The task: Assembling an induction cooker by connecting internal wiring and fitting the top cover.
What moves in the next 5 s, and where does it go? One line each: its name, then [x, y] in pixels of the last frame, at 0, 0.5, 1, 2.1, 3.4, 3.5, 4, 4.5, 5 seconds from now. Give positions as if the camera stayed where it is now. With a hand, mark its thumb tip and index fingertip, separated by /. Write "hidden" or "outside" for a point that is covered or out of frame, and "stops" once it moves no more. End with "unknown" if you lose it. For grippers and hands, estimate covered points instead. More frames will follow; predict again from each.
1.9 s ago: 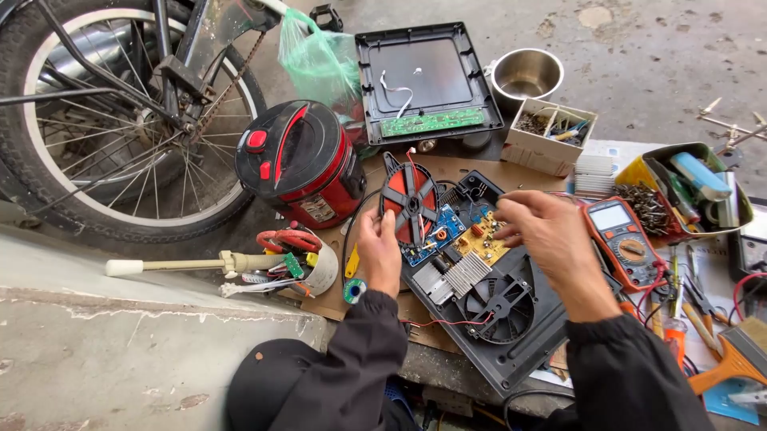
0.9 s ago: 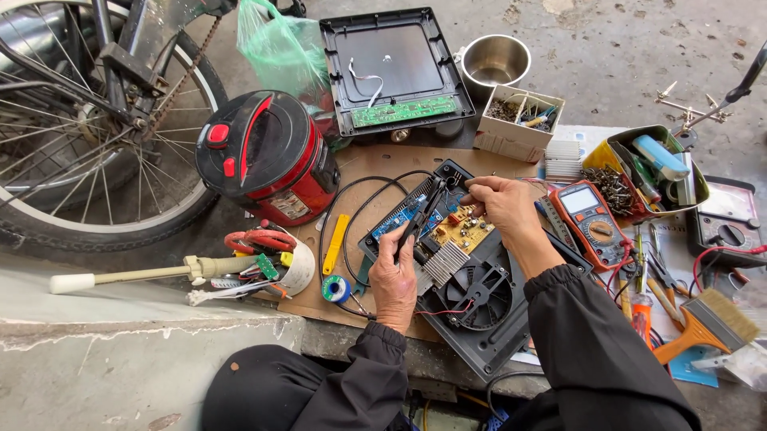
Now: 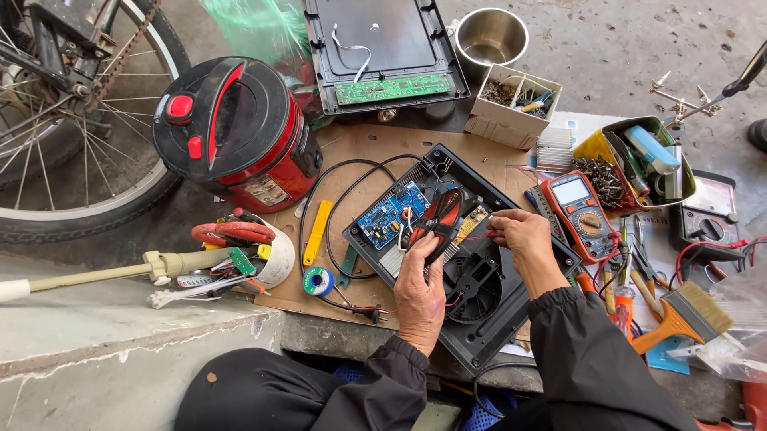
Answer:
left hand: [442, 254]/[439, 241] [442, 251]/[438, 238] [449, 253]/[445, 240] [451, 249]/[446, 237] [453, 249]/[448, 237] [453, 250]/[449, 238] [454, 255]/[446, 235] [455, 256]/[447, 237] [469, 268]/[464, 252]
right hand: [492, 220]/[493, 215] [491, 223]/[495, 216] [489, 219]/[493, 209] [483, 220]/[492, 207] [479, 223]/[485, 213] [479, 220]/[486, 211] [481, 220]/[483, 206] [480, 225]/[478, 210] [491, 230]/[510, 225]

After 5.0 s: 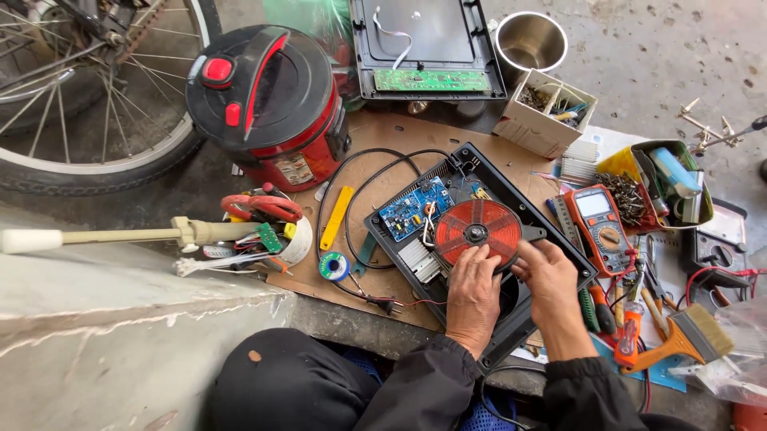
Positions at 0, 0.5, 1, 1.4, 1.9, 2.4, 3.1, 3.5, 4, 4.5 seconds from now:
round copper induction coil in black frame: [477, 233] [486, 240] [489, 240] [489, 240] [491, 239] [492, 239] [492, 240] [485, 242] [487, 240] [490, 238]
left hand: [502, 274]/[500, 259] [403, 215]/[398, 201] [413, 210]/[404, 198] [430, 210]/[419, 195] [425, 209]/[417, 191] [422, 206]/[417, 190] [409, 211]/[412, 194] [380, 222]/[398, 203] [390, 223]/[412, 200] [386, 220]/[414, 203]
right hand: [522, 242]/[536, 239] [526, 252]/[538, 247] [528, 255]/[546, 251] [527, 255]/[545, 249] [532, 254]/[544, 251] [533, 255]/[544, 250] [528, 257]/[546, 249] stops

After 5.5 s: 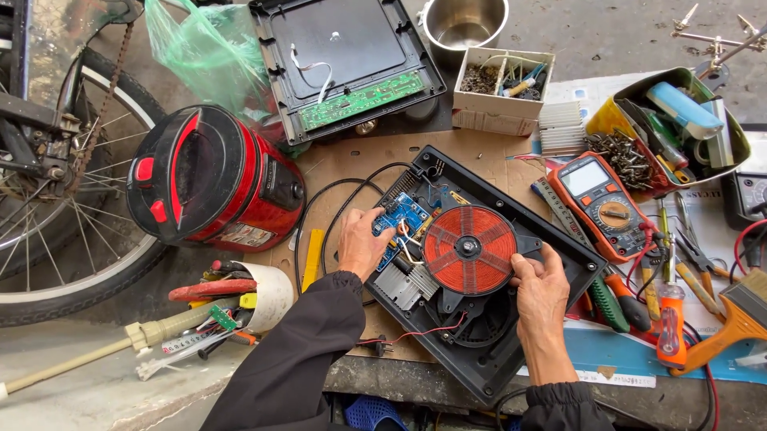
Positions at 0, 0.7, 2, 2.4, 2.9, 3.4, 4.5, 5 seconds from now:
round copper induction coil in black frame: [469, 248] [471, 251] [453, 262] stops
left hand: [394, 232]/[382, 212] [389, 232]/[387, 215] [382, 236]/[386, 211] [370, 242]/[365, 222] [361, 243]/[367, 230] [367, 233]/[367, 223] [385, 232]/[384, 218] [378, 237]/[379, 224]
right hand: [516, 259]/[541, 240] [521, 260]/[535, 245] [412, 142]/[419, 105] [433, 141]/[437, 116] [459, 144]/[458, 112] [456, 143]/[459, 113] [409, 167]/[422, 133] [417, 163]/[432, 135]

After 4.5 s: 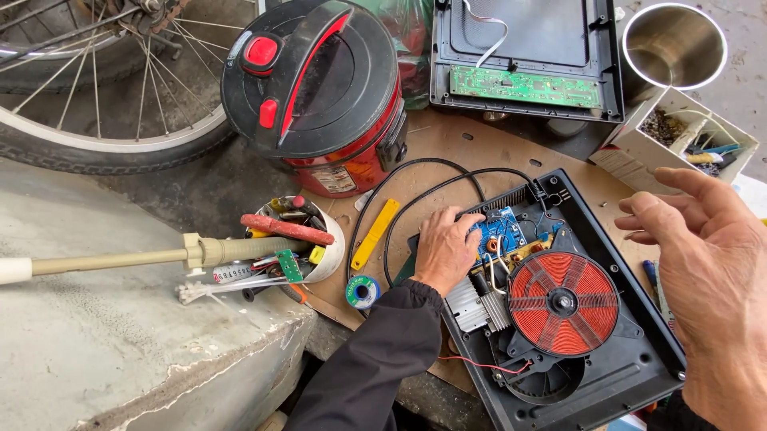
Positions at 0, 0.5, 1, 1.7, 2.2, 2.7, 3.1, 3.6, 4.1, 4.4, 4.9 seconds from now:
left hand: [478, 232]/[480, 216] [467, 233]/[472, 220] [457, 226]/[458, 215] [442, 231]/[449, 212] [433, 257]/[429, 234] [441, 263]/[433, 242] [448, 231]/[436, 203] [463, 251]/[461, 239] [465, 248]/[462, 237] [466, 250]/[462, 237] [461, 249]/[466, 222]
right hand: [645, 204]/[664, 171] [665, 206]/[686, 181] [688, 211]/[706, 178] [706, 218]/[728, 185] [706, 232]/[725, 194] [678, 233]/[694, 201] [621, 246]/[633, 212] [558, 246]/[556, 227] [557, 243]/[557, 223] [559, 241]/[558, 227] [583, 241]/[572, 216]

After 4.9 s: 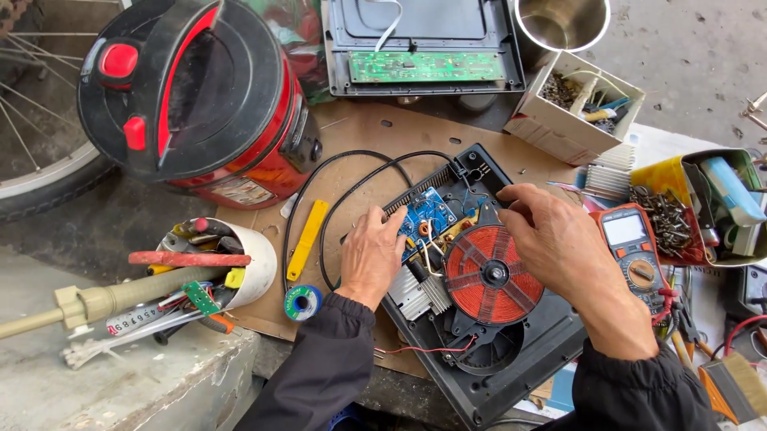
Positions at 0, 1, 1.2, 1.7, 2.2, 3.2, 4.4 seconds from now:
thin red fan wire with white connector: [424, 350] [424, 350] [424, 350] [424, 350] [424, 350] [424, 350] [408, 376]
left hand: [401, 237]/[402, 209] [397, 229]/[409, 195] [396, 228]/[407, 194] [395, 230]/[405, 194] [366, 222]/[355, 202] [327, 223]/[321, 255] [332, 329]/[330, 313]
right hand: [509, 217]/[498, 192] [513, 220]/[515, 198] [519, 219]/[519, 198] [520, 220]/[524, 199] [536, 225]/[547, 201] [605, 213]/[592, 199] [520, 253]/[498, 244]

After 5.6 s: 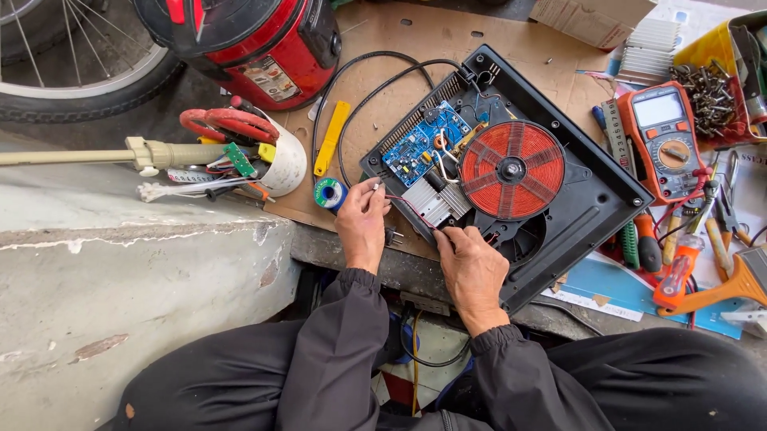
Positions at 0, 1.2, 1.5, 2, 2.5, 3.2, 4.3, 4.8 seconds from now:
left hand: [382, 191]/[378, 180] [392, 179]/[385, 170] [387, 176]/[377, 167] [388, 173]/[378, 165] [388, 173]/[379, 166] [379, 180]/[377, 171] [383, 180]/[383, 174] [388, 172]/[388, 170]
right hand: [437, 232]/[443, 235] [444, 235]/[445, 243] [445, 238]/[450, 238] stops

